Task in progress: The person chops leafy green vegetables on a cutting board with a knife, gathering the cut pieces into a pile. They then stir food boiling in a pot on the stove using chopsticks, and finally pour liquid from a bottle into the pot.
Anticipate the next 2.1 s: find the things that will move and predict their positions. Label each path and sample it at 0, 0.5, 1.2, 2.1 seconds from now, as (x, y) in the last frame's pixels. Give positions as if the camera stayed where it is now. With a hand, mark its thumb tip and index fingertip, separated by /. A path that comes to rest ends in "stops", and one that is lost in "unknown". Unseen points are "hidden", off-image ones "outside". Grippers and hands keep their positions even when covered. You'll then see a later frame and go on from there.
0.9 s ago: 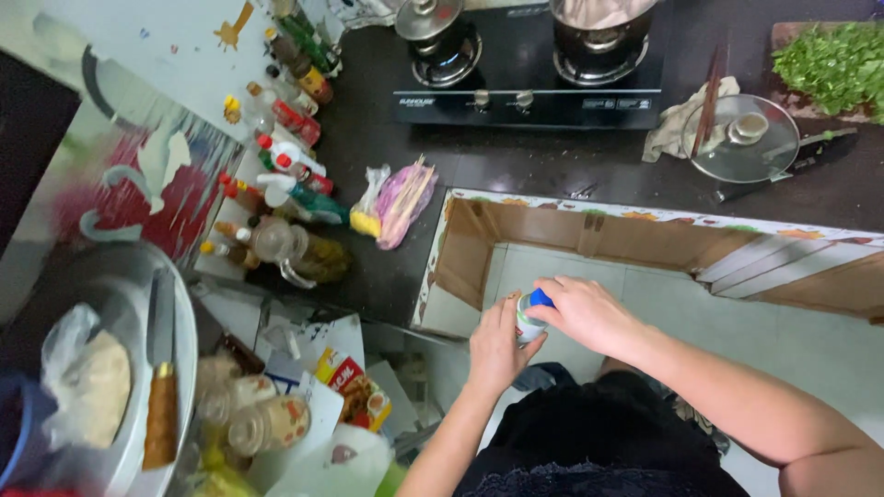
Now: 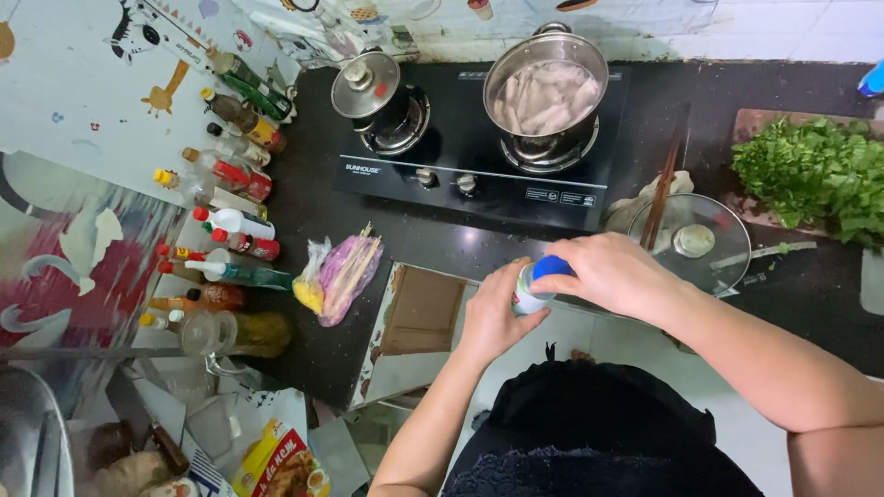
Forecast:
small plastic bottle with white label: (530, 290) (532, 253) (498, 121) (482, 108)
blue bottle cap: (551, 269) (590, 226) (695, 269) (708, 278)
left hand: (547, 316)/(528, 262) (550, 282)/(531, 227) (498, 148)/(491, 100) (491, 126)/(486, 83)
right hand: (541, 291)/(545, 251) (596, 252)/(570, 224) (694, 289)/(681, 256) (706, 296)/(695, 267)

